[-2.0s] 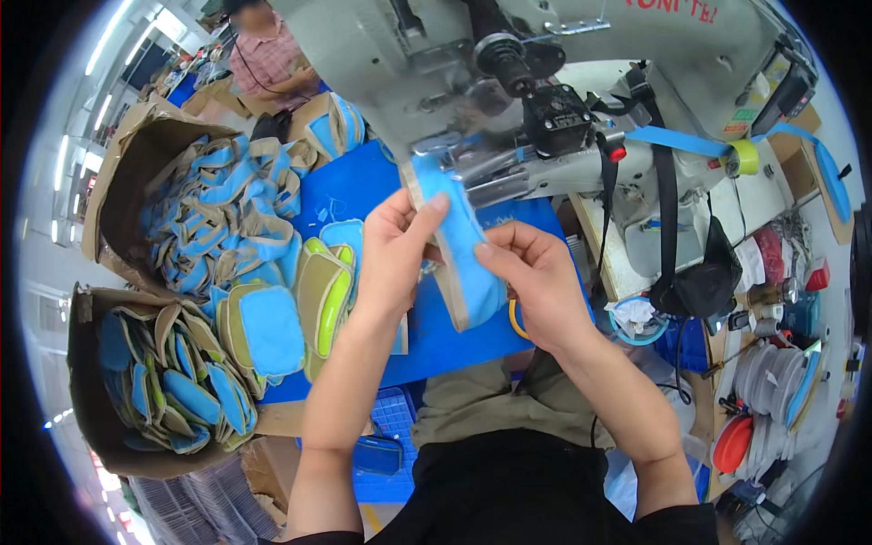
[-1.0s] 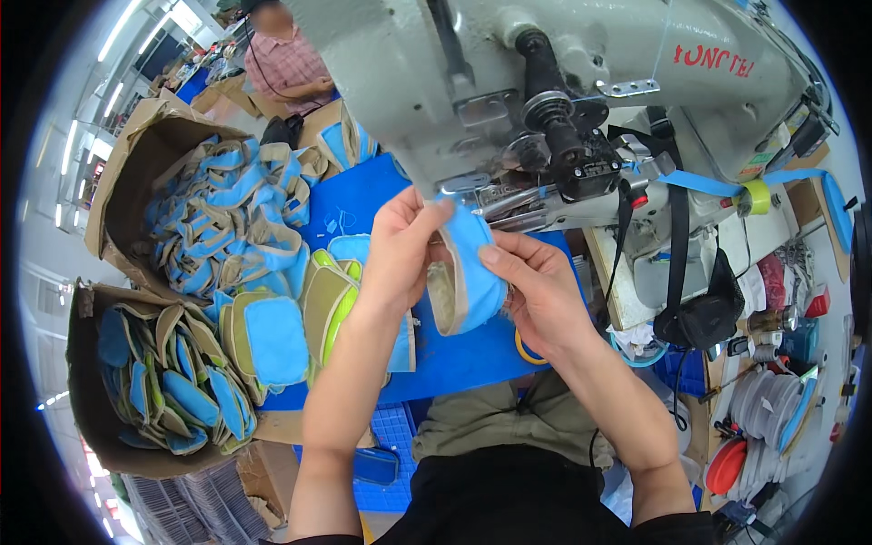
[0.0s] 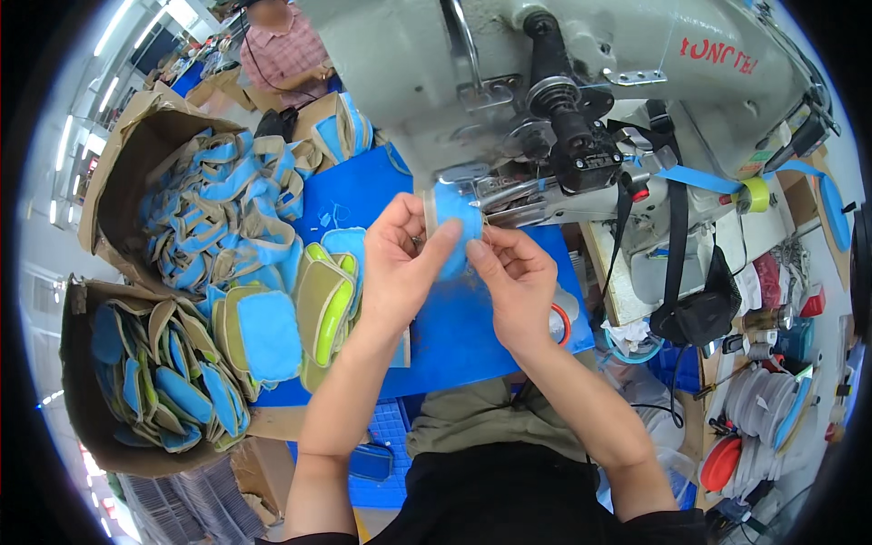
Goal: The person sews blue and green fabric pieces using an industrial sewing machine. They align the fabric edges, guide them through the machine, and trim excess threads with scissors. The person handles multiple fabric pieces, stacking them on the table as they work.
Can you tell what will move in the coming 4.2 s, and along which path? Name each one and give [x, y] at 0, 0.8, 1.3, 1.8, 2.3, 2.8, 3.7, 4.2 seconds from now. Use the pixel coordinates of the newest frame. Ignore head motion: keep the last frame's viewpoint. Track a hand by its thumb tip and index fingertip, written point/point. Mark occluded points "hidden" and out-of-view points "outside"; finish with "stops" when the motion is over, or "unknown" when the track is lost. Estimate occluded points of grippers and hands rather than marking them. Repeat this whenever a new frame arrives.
blue and green fabric pouch: [454, 225] [460, 248] [459, 247] [453, 230] [454, 239] [466, 265] [459, 246] [447, 226]
left hand: [456, 223]/[448, 217] [452, 209]/[448, 200] [462, 241]/[450, 219] [466, 246]/[466, 221] [472, 231]/[460, 199] [475, 231]/[462, 192] [467, 253]/[449, 224] [468, 243]/[458, 213]
right hand: [470, 252]/[476, 236] [477, 251]/[478, 234] [482, 251]/[476, 226] [474, 258]/[477, 228] [478, 252]/[481, 227] [484, 246]/[480, 221] [488, 247]/[476, 224] [477, 252]/[475, 226]

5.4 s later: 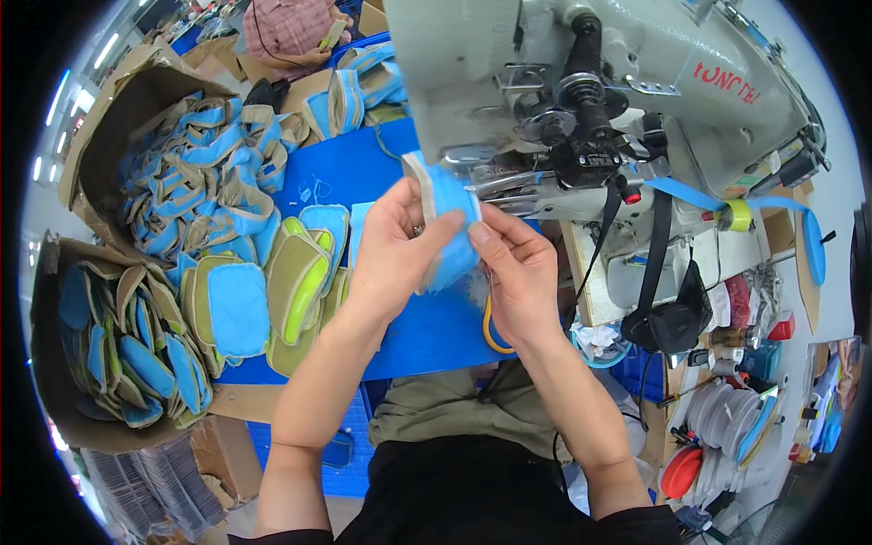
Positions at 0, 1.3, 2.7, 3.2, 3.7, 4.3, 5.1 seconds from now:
blue and green fabric pouch: [444, 222] [443, 211] [455, 250] [448, 252] [441, 225] [423, 191] [441, 192]
left hand: [461, 216]/[456, 194] [445, 205]/[438, 204] [462, 221]/[464, 207] [458, 239]/[463, 231] [456, 237]/[460, 233] [452, 227]/[460, 223] [438, 179]/[447, 199]
right hand: [474, 230]/[468, 204] [449, 244]/[461, 227] [583, 207]/[571, 209] [469, 261]/[461, 229] [474, 247]/[463, 228] unknown

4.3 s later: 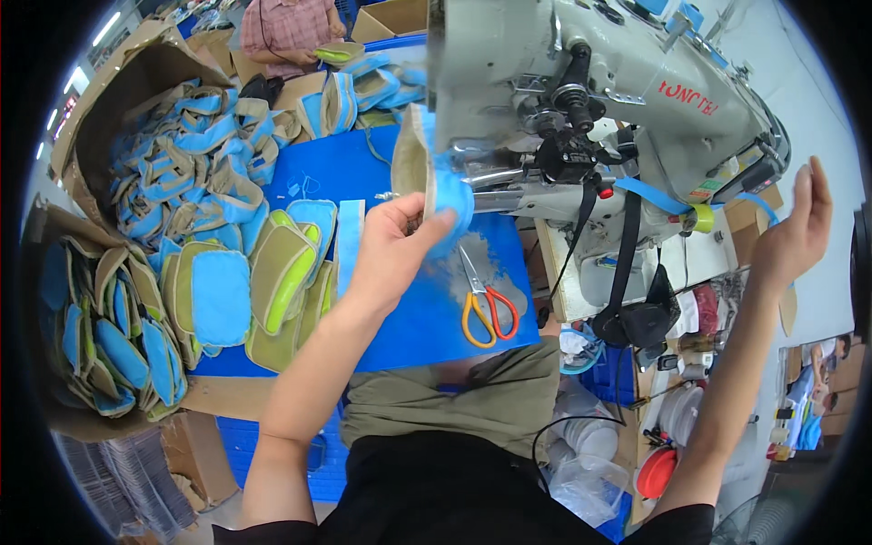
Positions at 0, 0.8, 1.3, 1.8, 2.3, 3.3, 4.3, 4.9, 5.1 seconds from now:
blue and green fabric pouch: [431, 180] [443, 187] [390, 242] [407, 250] [405, 253] [361, 297] [392, 265] [395, 89] [395, 89]
red and yellow handled scissors: [482, 300] [482, 300] [482, 300] [480, 310] [450, 294] [494, 306] [484, 303] [491, 307] [491, 307]
left hand: [454, 214]/[460, 212] [442, 173]/[447, 193] [367, 241]/[387, 235] [369, 233]/[390, 220] [369, 234]/[392, 222] [288, 299]/[324, 275] [342, 277]/[338, 238] [432, 503]/[493, 488] [427, 513]/[463, 504]
right hand: [807, 175]/[812, 158] [797, 150]/[784, 145] [787, 195]/[786, 188] [496, 333]/[507, 287] [434, 323]/[452, 276] [494, 332]/[499, 313] [501, 320]/[493, 304] [589, 341]/[596, 316] [666, 315]/[681, 284]

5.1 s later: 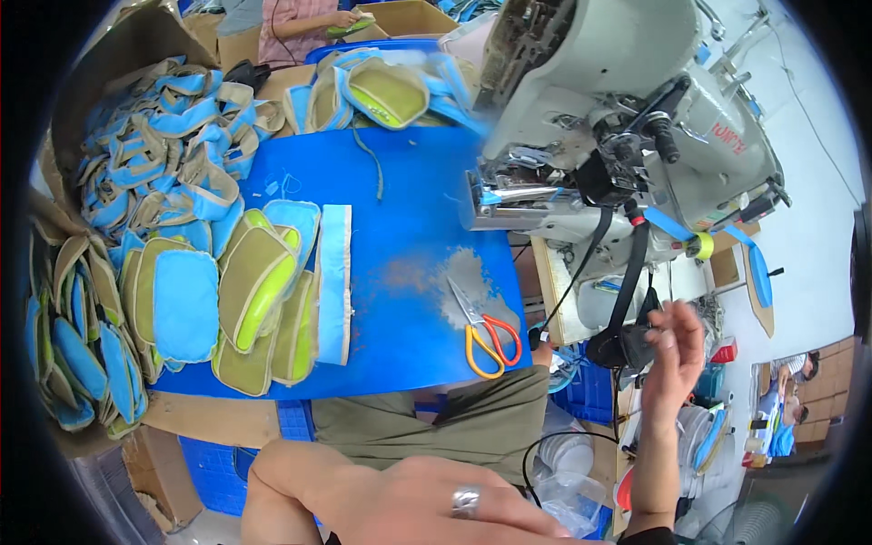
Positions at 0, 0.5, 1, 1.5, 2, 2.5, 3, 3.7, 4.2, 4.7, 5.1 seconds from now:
left hand: outside [458, 195]/[444, 161] [446, 183]/[450, 178] [472, 225]/[466, 199] [435, 201]/[441, 208] [462, 228]/[460, 236] [480, 236]/[477, 229] [478, 238]/[476, 230] [488, 239]/[484, 231] [481, 237]/[481, 231] [480, 240]/[477, 234]
right hand: [665, 334]/[678, 304] [741, 268]/[755, 242] [776, 250]/[783, 230] [775, 142]/[765, 146] [760, 140]/[747, 144] [763, 146]/[749, 148] [776, 157]/[764, 151] [777, 152]/[764, 147] [775, 146]/[766, 146] [781, 163]/[764, 163] [773, 146]/[755, 150]

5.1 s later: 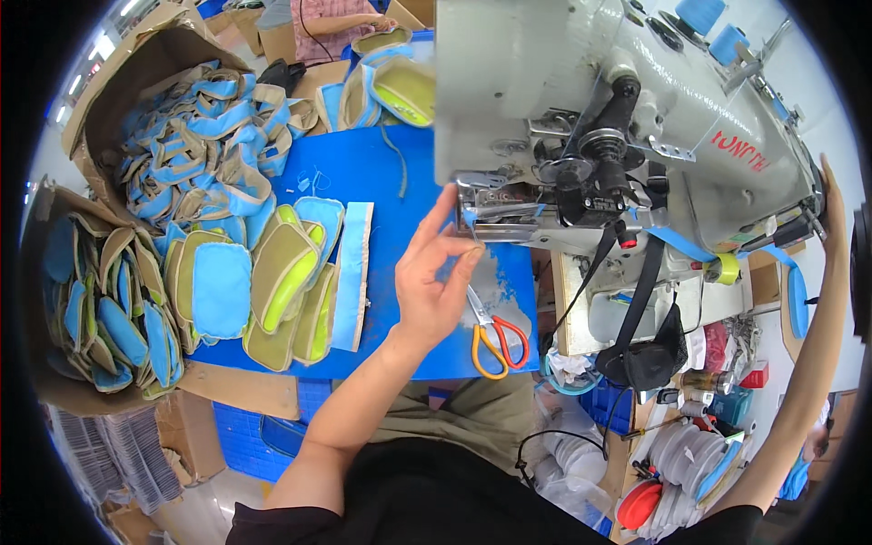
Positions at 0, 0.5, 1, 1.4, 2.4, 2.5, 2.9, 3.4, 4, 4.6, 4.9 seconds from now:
red and yellow handled scissors: [490, 330] [490, 330] [490, 330] [490, 330] [490, 330] [490, 330] [490, 330] [490, 330] [490, 330] [500, 347] [523, 345]
blue binding tape: [684, 244] [684, 244] [684, 244] [695, 248] [706, 253] [692, 244] [689, 248] stops
left hand: [478, 252]/[476, 245] [478, 255]/[476, 248] [479, 259]/[480, 255] [484, 257]/[483, 252] [494, 268]/[494, 263] [483, 261]/[482, 255] [492, 264]/[492, 259] [468, 258]/[464, 255] [488, 224]/[470, 202] [480, 222]/[471, 213] [474, 220]/[466, 217]
right hand: [825, 163]/[806, 165] [827, 211]/[814, 200] [832, 187]/[821, 174] [792, 250]/[787, 238] [790, 253]/[791, 246] [806, 239]/[798, 227] [817, 233]/[809, 218] [828, 199]/[814, 206] [590, 358]/[587, 335] [495, 378]/[509, 326] [518, 385]/[523, 302]

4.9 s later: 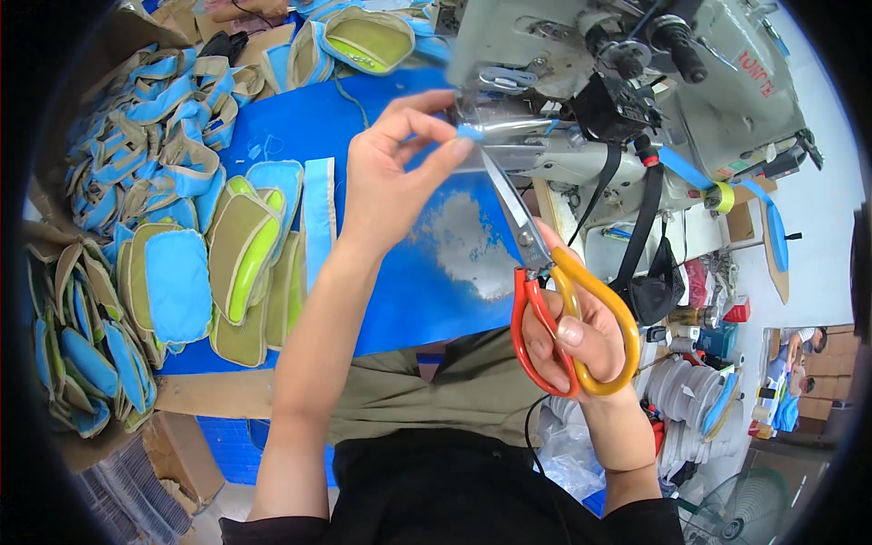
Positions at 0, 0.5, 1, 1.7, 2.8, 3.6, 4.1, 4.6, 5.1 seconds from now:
red and yellow handled scissors: [548, 279] [513, 266] [478, 266] [486, 300] [475, 275] stops
blue and tan fabric loop band: [319, 221] [319, 221] [319, 221] [319, 221] [319, 221] [364, 284] [354, 295] [380, 317] [377, 304]
left hand: [463, 147]/[453, 144] [460, 139]/[450, 138] [451, 134]/[447, 138] [465, 142]/[447, 149] [380, 366]/[365, 364] [371, 370]/[372, 360] [284, 278]/[314, 261] [305, 267]/[322, 256] [276, 233]/[295, 219]
right hand: [559, 325]/[532, 233] [504, 305]/[505, 218] [458, 294]/[481, 207] [468, 334]/[487, 275] [464, 342]/[467, 308] [394, 341]/[373, 329] [370, 382]/[385, 359] [399, 395]/[407, 384] [460, 367]/[468, 358]

